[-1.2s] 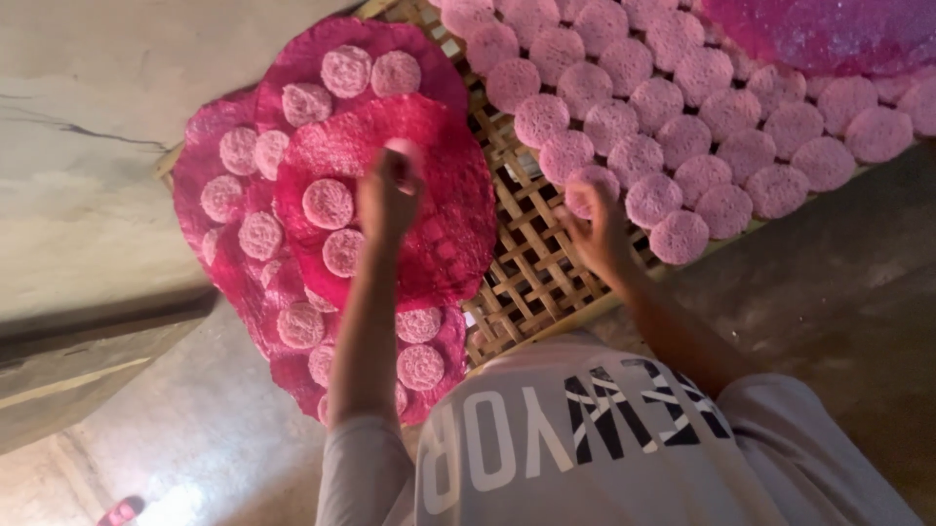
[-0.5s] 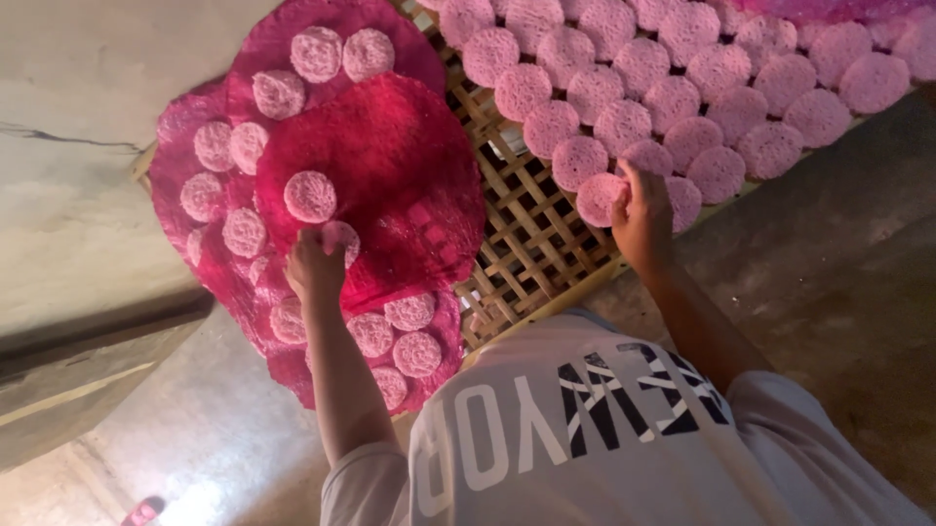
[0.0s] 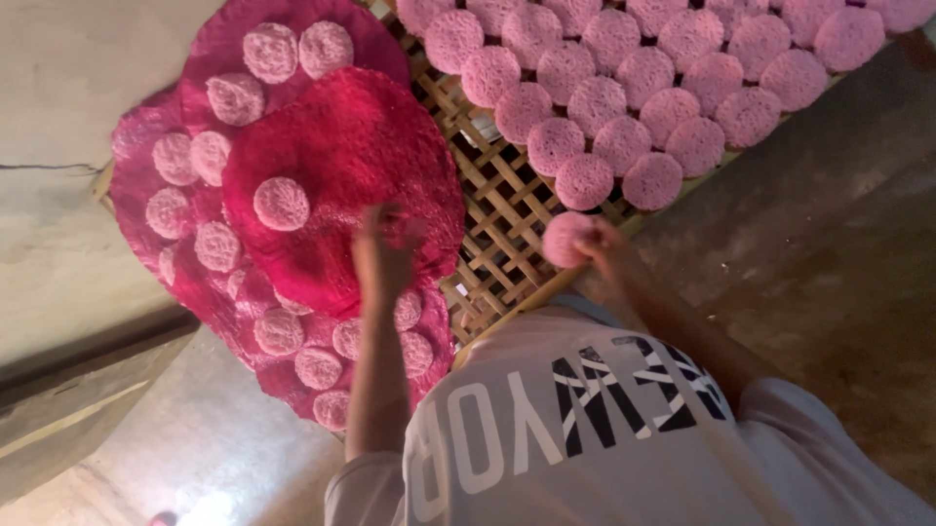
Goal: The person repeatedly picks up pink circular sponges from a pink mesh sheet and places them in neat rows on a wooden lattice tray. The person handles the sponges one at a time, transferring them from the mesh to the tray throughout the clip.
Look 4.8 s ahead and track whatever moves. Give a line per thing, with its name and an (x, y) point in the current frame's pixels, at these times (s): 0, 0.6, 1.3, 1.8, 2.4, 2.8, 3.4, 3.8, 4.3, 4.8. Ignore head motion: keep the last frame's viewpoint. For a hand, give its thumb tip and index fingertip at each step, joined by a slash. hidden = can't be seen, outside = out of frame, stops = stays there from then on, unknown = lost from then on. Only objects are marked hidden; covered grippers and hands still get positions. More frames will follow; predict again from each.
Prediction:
pink round sponge: (567, 240) (567, 201) stops
pink round sponge: (281, 203) (283, 199) outside outside stops
pink round sponge: hidden hidden (337, 90) (337, 90) (337, 90) (337, 90) (337, 90) (369, 200) (394, 193) (377, 187)
crimson round mesh sheet: (344, 190) (343, 189) (337, 227) (322, 219) outside outside stops
magenta round mesh sheet: (297, 61) (297, 61) (297, 61) (297, 61) (297, 61) (297, 61) (283, 138) (315, 225) stops
left hand: (415, 227)/(400, 210) (259, 220)/(255, 212) (257, 288)/(264, 283) (248, 284)/(255, 273) (239, 189)/(207, 182) (236, 196)/(232, 205) (198, 181)/(197, 182) (217, 298)/(204, 300) (368, 234)/(359, 222) (349, 239)/(341, 228)
right hand: (576, 238)/(574, 219) (426, 199)/(417, 167) outside (273, 38)/(271, 32) outside outside (367, 165)/(366, 159) (382, 224)/(375, 205) (408, 188)/(403, 177) (403, 203)/(392, 195)

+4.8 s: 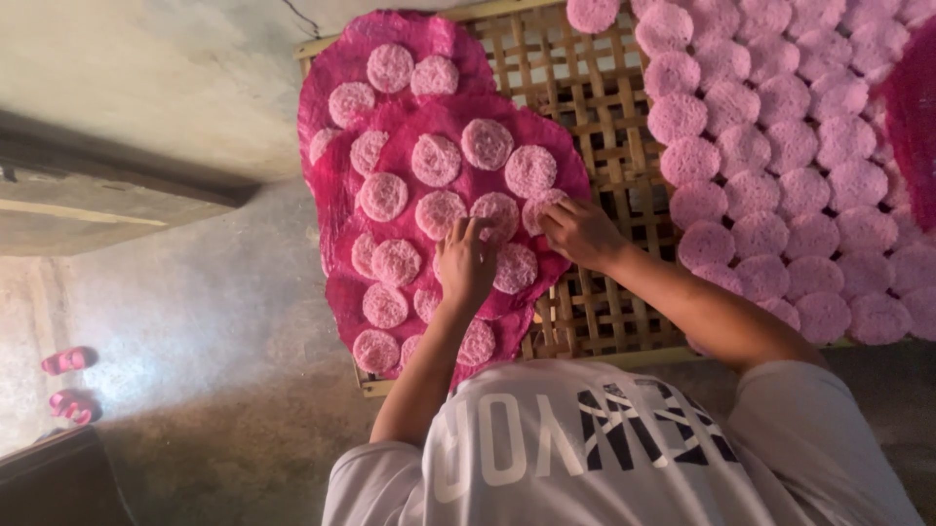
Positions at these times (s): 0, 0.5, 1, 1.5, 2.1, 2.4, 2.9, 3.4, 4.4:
pink round sponge: (592, 12) (592, 12) (577, 8) outside stops
pink round sponge: (544, 212) (574, 150) (573, 125) (580, 134) (594, 133) (604, 44) stops
pink round sponge: (487, 143) (487, 143) (487, 143) (487, 143) (487, 143) (487, 143) (489, 151) (584, 116) (613, 81)
pink round sponge: (529, 171) (529, 171) (529, 171) (529, 171) (529, 171) (529, 171) (529, 171) (536, 175) (613, 121)
left hand: (492, 238)/(491, 225) (458, 218)/(455, 206) (448, 212)/(447, 199) (445, 208)/(442, 198) (447, 212)/(446, 201) (454, 201)/(453, 191) (479, 151)/(462, 128) (547, 176)/(532, 148) (440, 166)/(412, 141)
right hand: (546, 235)/(541, 223) (577, 135)/(574, 128) (591, 9)/outside (575, 120)/(580, 87) (600, 133)/(594, 112) (609, 46)/(608, 31) (617, 47)/(630, 13) (593, 113)/(590, 99) (621, 120)/(621, 93)

